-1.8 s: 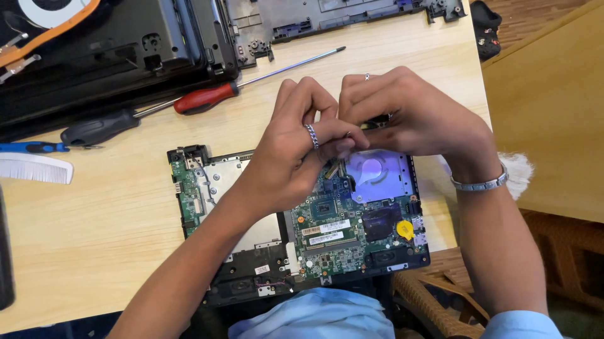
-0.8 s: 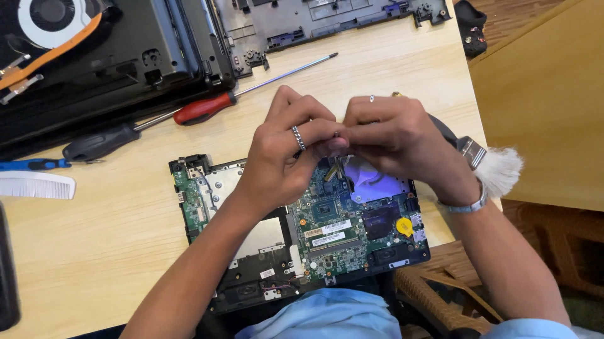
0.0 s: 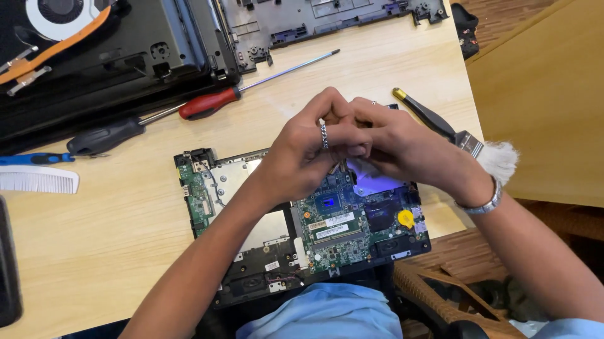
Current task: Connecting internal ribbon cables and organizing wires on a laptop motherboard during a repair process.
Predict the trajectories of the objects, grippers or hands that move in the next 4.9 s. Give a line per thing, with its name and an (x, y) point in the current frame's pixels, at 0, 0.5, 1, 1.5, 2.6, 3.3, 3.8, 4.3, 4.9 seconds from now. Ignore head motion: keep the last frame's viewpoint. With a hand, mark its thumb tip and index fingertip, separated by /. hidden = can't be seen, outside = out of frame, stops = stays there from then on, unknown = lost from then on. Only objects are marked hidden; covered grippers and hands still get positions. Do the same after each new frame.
small red precision screwdriver: hidden hidden (338, 143) (241, 167) (272, 156) (264, 153) outside outside (263, 203)
left hand: (352, 145)/(372, 148) (354, 138)/(365, 141) (340, 129)/(352, 131) (225, 149)/(230, 151) (253, 166)/(269, 156) (241, 161)/(256, 153) outside outside (237, 205)/(253, 196)
right hand: (345, 158)/(351, 151) (365, 156)/(357, 156) (342, 158)/(345, 124) (351, 171)/(348, 157) (353, 176)/(346, 146) (317, 145)/(326, 144) (319, 141)/(332, 142) (315, 142)/(327, 140) (316, 135)/(325, 136)

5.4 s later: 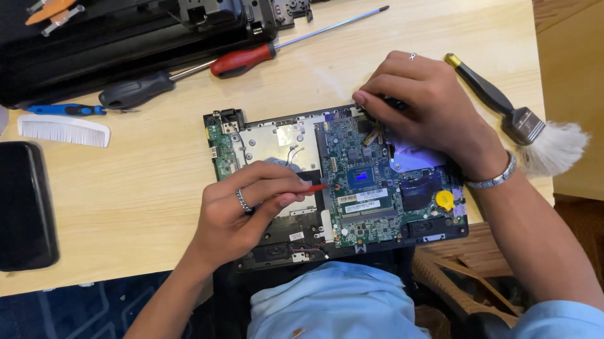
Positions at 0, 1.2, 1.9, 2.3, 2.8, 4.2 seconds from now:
small red precision screwdriver: (311, 189) (316, 187) (317, 193) (319, 189) (334, 185) (328, 184)
left hand: (290, 195)/(305, 186) (291, 195)/(305, 186) (293, 200)/(307, 190) (302, 189)/(313, 181) (328, 182)/(332, 179) (320, 178)/(324, 176)
right hand: (355, 97)/(362, 99) (356, 201)/(335, 193) (353, 181)/(335, 177) (351, 182)/(334, 179) (353, 189)/(343, 187) (353, 191)/(343, 187)

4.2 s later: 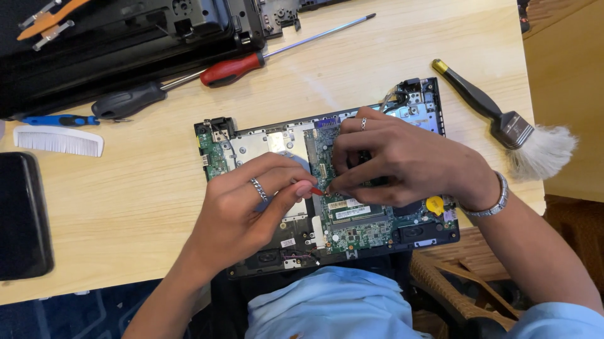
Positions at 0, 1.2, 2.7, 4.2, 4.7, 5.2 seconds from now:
small red precision screwdriver: (314, 191) (317, 194) (314, 192) (308, 192) (309, 193) (302, 192)
left hand: (306, 185)/(311, 183) (307, 193)/(313, 187) (302, 195)/(309, 186) (298, 192)/(305, 184) (298, 195)/(305, 189) (289, 194)/(296, 187)
right hand: (342, 198)/(333, 193) (345, 202)/(330, 194) (331, 199)/(331, 183) (328, 192)/(331, 183) (325, 192)/(330, 183) (322, 192)/(329, 186)

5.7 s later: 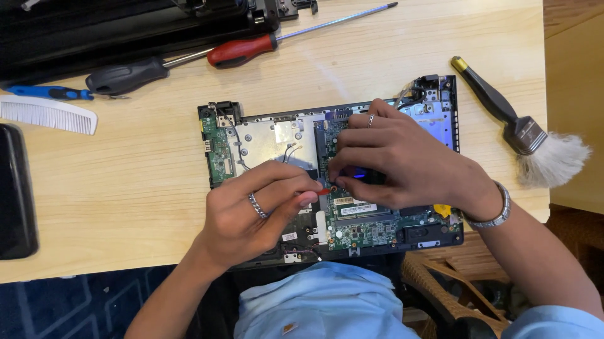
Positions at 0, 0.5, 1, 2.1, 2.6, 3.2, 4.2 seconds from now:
small red precision screwdriver: (321, 192) (323, 189) (346, 187) hidden hidden (344, 199) hidden
left hand: (309, 197)/(314, 188) (312, 192)/(318, 184) (359, 219)/(360, 179) (346, 192)/(356, 195) (352, 201)/(352, 194) (348, 187)/(361, 198) (349, 196)/(320, 202)
right hand: (333, 181)/(334, 176) (335, 185)/(335, 182) (340, 197)/(347, 184) (333, 198)/(335, 182) (333, 196)/(358, 191) (337, 198)/(341, 189) (342, 197)/(365, 193)

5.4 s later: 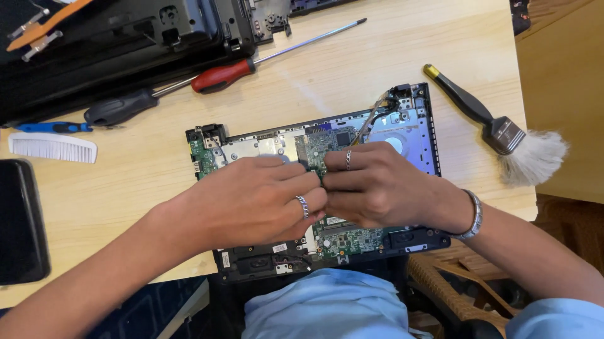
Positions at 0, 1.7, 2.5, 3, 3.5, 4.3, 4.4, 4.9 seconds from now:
small red precision screwdriver: hidden hidden (280, 221) (296, 252) (293, 256) stops
left hand: (317, 212)/(298, 205) outside (256, 229)/(264, 222) (276, 259)/(285, 256) (273, 265)/(284, 260) stops
right hand: (320, 204)/(350, 202) (321, 169)/(322, 171) (319, 163)/(318, 157) (366, 237)/(356, 227) (378, 234)/(370, 229) (340, 257)/(322, 247) stops

